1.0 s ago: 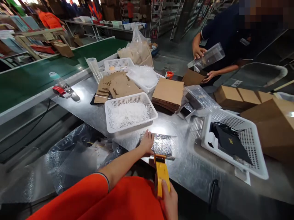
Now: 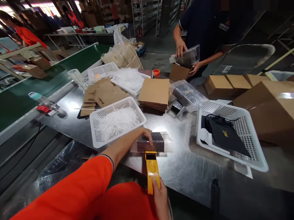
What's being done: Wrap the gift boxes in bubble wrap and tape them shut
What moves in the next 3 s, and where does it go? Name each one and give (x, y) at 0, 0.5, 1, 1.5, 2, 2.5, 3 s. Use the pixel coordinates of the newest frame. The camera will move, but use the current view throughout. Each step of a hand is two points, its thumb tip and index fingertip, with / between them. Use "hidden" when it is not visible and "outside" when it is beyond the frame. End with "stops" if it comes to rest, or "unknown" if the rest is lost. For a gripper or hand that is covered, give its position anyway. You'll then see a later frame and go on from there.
yellow tape dispenser: (152, 170) (154, 153) (156, 152) (163, 159) (166, 170) (170, 175) (173, 176)
black gift box in bubble wrap: (152, 142) (155, 132) (155, 131) (155, 137) (155, 144) (160, 151) (160, 154)
left hand: (153, 144)/(153, 131) (153, 131)/(149, 128) (146, 137)/(150, 125) unknown
right hand: (154, 176)/(150, 178) (155, 158)/(153, 162) (156, 155)/(154, 158) (166, 163)/(163, 166) (170, 176)/(167, 178) (172, 171)/(173, 181) (172, 164)/(174, 171)

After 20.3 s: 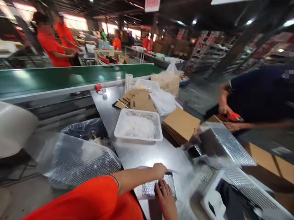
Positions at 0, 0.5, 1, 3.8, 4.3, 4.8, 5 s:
yellow tape dispenser: hidden hidden hidden (161, 177) (138, 219) (163, 179) (163, 177)
black gift box with gold logo: (158, 186) (157, 181) (156, 180) (154, 172) (155, 176) (165, 165) (168, 160)
long bubble wrap sheet: (154, 185) (156, 179) (154, 180) (153, 171) (154, 175) (164, 164) (168, 160)
right hand: (162, 196)/(155, 184) (148, 183)/(151, 171) (149, 181)/(150, 175) (166, 177)/(159, 183) outside (165, 183)/(158, 187) (166, 179)/(159, 184)

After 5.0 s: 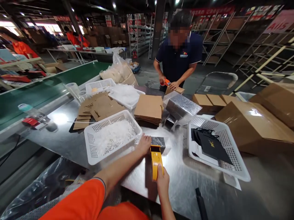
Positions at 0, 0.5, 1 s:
black gift box with gold logo: (154, 144) (153, 159) (151, 155)
long bubble wrap sheet: (154, 144) (151, 160) (151, 155)
left hand: (148, 149)/(152, 137) (150, 157)/(150, 145) (146, 170)/(148, 148)

